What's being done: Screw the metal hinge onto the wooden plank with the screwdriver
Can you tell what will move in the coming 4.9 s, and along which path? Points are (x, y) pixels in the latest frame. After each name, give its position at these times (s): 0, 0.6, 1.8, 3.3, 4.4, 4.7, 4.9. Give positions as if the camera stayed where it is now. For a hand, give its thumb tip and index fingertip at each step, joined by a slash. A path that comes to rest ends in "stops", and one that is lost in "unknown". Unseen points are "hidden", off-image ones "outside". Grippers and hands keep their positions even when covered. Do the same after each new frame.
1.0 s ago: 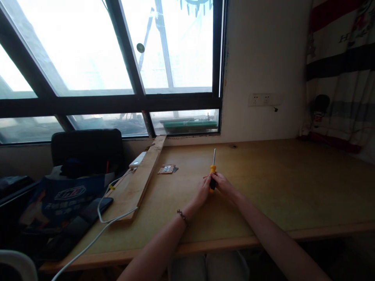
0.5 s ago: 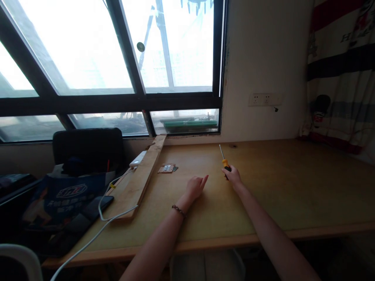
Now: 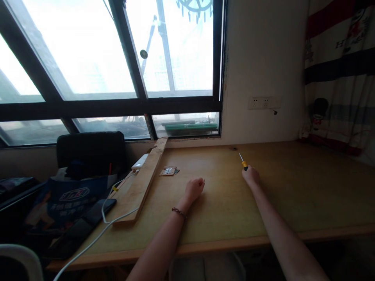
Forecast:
yellow and black screwdriver: (245, 165) (254, 168) (254, 169) (254, 168) (257, 171) stops
left hand: (204, 181)/(201, 189) (205, 181)/(202, 188) (204, 181)/(202, 188) (205, 181)/(202, 188) (178, 172)/(177, 171) stops
right hand: (244, 171)/(246, 170) (253, 172)/(256, 172) (255, 175)/(256, 171) (252, 169)/(260, 169) (231, 173)/(231, 171) stops

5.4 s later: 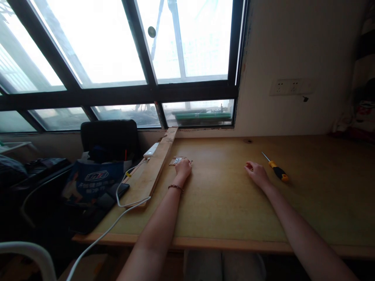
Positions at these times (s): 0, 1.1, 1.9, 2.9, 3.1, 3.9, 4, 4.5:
bunch of small screws: (189, 162) (233, 169) hidden hidden hidden hidden hidden hidden
left hand: (191, 162)/(190, 163) (234, 172)/(233, 174) (195, 161)/(194, 162) (187, 162)/(186, 161) stops
right hand: (246, 167)/(245, 164) (233, 170)/(231, 169) (259, 167)/(260, 167) (258, 168)/(260, 169) (259, 167)/(261, 169) (264, 166)/(263, 168) stops

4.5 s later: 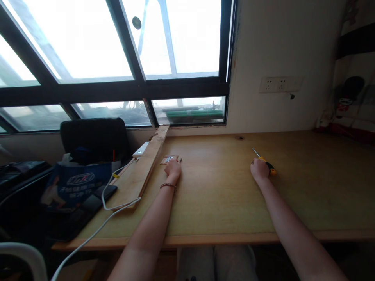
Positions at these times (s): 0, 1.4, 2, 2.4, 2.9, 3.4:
bunch of small screws: hidden (235, 160) (247, 165) (248, 164) hidden hidden
left hand: (179, 161)/(177, 162) (221, 170)/(219, 170) (220, 173)/(218, 171) stops
right hand: (254, 162)/(254, 163) (233, 161)/(233, 161) (247, 166)/(249, 165) (248, 165)/(251, 165) (252, 162)/(254, 163) (254, 162)/(255, 163)

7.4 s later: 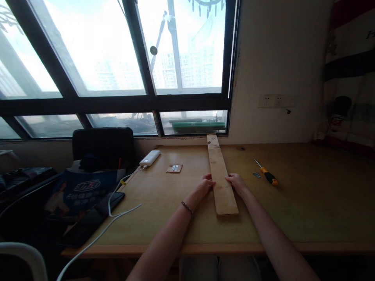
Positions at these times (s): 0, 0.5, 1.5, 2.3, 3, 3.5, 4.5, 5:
small wooden block: (174, 169) (174, 169) (178, 164) (197, 158) (209, 162) (205, 164) (201, 154) (201, 152)
metal hinge: (176, 168) (176, 168) (178, 165) (198, 161) (215, 172) (214, 171) (226, 162) (210, 154)
left hand: (215, 184)/(215, 174) (215, 184)/(216, 174) (181, 171)/(174, 167) (200, 172)/(197, 163) (214, 183)/(204, 164) (210, 176)/(213, 180) (206, 159)/(204, 164) (207, 160)/(207, 162)
right hand: (224, 178)/(222, 177) (225, 176)/(222, 177) (230, 168)/(227, 171) (228, 166)/(227, 168) (215, 175)/(219, 173) (214, 176)/(216, 171) (226, 165)/(232, 164) (211, 157)/(211, 155)

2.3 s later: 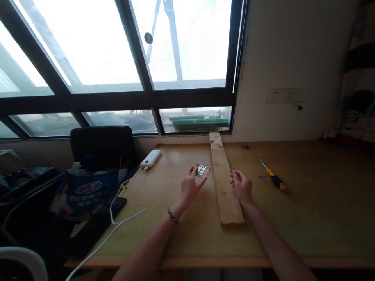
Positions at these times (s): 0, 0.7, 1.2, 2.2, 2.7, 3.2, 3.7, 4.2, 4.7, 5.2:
small wooden block: (202, 171) (216, 177) (211, 178) (204, 163) stops
metal hinge: (202, 170) (221, 184) (220, 184) (232, 172) (214, 159) stops
left hand: (204, 178)/(200, 168) (219, 192)/(208, 170) (214, 184)/(218, 187) (209, 162)/(207, 166) (211, 163)/(210, 164) unknown
right hand: (234, 172)/(232, 173) (221, 183)/(224, 179) (220, 185)/(221, 178) (232, 171)/(238, 169) (214, 159)/(215, 156) (213, 160)/(213, 158) (214, 160)/(212, 158) (215, 160)/(212, 158) (254, 168)/(252, 169) (263, 176)/(262, 177)

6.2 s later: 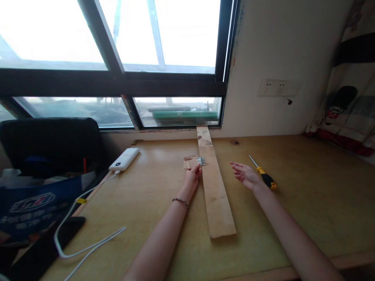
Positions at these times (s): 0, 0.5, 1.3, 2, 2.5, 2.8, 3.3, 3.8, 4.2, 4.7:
small metal screw: (231, 163) (200, 157) (199, 159) (200, 158) (200, 158) (200, 158) hidden hidden hidden hidden
small metal screw: hidden hidden hidden hidden hidden (251, 176) (240, 169) (206, 155) (203, 158) (202, 159)
right hand: (234, 167)/(231, 164) (199, 157)/(200, 156) (199, 159)/(199, 158) (226, 165)/(225, 166) (254, 175)/(254, 176) (253, 176)/(253, 177) (240, 170)/(240, 172) (206, 155)/(206, 155) (203, 157)/(203, 156) (202, 159)/(202, 157)

